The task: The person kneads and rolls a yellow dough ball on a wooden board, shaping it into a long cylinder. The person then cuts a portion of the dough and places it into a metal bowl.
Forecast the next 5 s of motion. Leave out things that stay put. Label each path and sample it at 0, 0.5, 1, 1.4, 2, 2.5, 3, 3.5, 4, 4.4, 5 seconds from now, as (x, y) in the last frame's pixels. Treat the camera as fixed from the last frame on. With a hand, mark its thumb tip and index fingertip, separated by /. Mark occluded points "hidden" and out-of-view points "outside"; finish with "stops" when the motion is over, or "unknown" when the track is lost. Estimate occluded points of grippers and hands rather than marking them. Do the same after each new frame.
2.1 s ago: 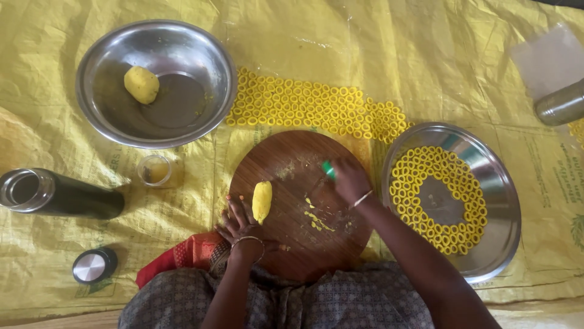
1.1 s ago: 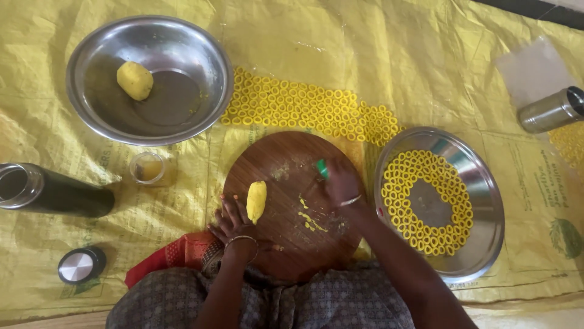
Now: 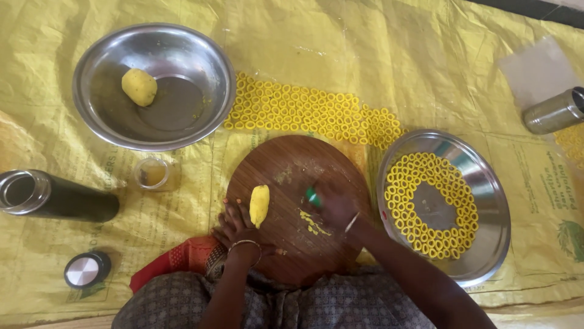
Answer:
green plastic cap: (313, 196) (314, 187) (306, 210) (320, 173) (298, 206) (301, 196) (317, 170) (319, 163) (323, 163) (311, 181) (321, 158)
right hand: (320, 206)/(312, 192) (321, 210)/(319, 184) (323, 212)/(312, 196) (328, 190)/(324, 168) (313, 204)/(304, 192) (317, 197)/(308, 183) (327, 185)/(322, 167) (327, 179)/(323, 168) (328, 178)/(323, 160) (327, 181)/(313, 167) (320, 157)/(325, 145)

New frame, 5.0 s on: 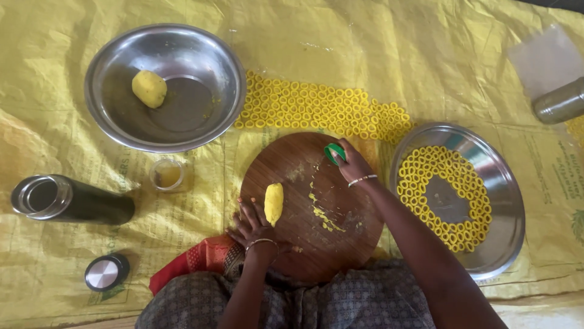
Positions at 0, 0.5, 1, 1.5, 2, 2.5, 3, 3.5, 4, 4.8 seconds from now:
green plastic cap: (335, 154) (312, 186) (313, 166) (309, 172) (307, 163) (306, 150) (304, 154) (294, 158) (289, 170) (309, 194)
left hand: (295, 249)/(253, 204) (296, 249)/(254, 202) (293, 250)/(256, 207) (293, 249)/(253, 205) (292, 248)/(252, 206) (291, 249)/(251, 204) (291, 247)/(251, 204) (292, 248)/(251, 205) (288, 251)/(248, 205) (258, 227)/(223, 191)
right hand: (334, 153)/(338, 140) (325, 189)/(311, 178) (326, 169)/(317, 160) (321, 179)/(312, 163) (320, 168)/(310, 157) (317, 158)/(309, 143) (312, 165)/(305, 148) (302, 171)/(292, 156) (298, 177)/(287, 163) (301, 209)/(303, 193)

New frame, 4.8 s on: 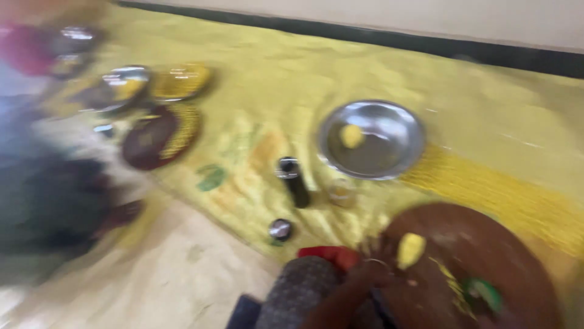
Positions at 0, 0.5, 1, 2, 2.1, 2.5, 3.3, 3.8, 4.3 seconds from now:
green plastic cap: (484, 294) (482, 293) (480, 292) outside outside outside outside outside outside
left hand: (413, 286)/(395, 240) (420, 246)/(409, 227) (406, 270)/(404, 248) (405, 303)/(413, 287) (408, 302)/(417, 291) (417, 299)/(416, 288) (413, 304)/(412, 288) (419, 306)/(415, 281) (419, 307)/(415, 286)

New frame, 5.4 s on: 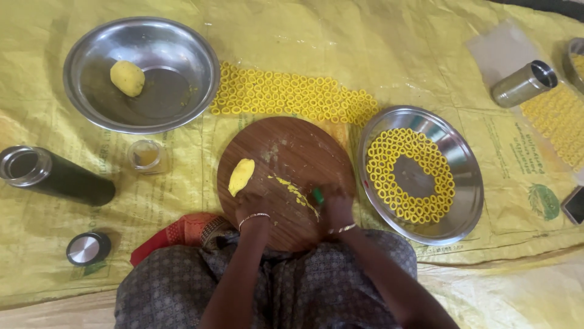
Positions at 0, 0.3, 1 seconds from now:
green plastic cap: (318, 196) (323, 193) (279, 137)
left hand: (261, 206)/(255, 201) (265, 222)/(266, 202) (247, 186)/(250, 165)
right hand: (330, 202)/(325, 183) (322, 199)/(319, 190) (284, 147)/(279, 130)

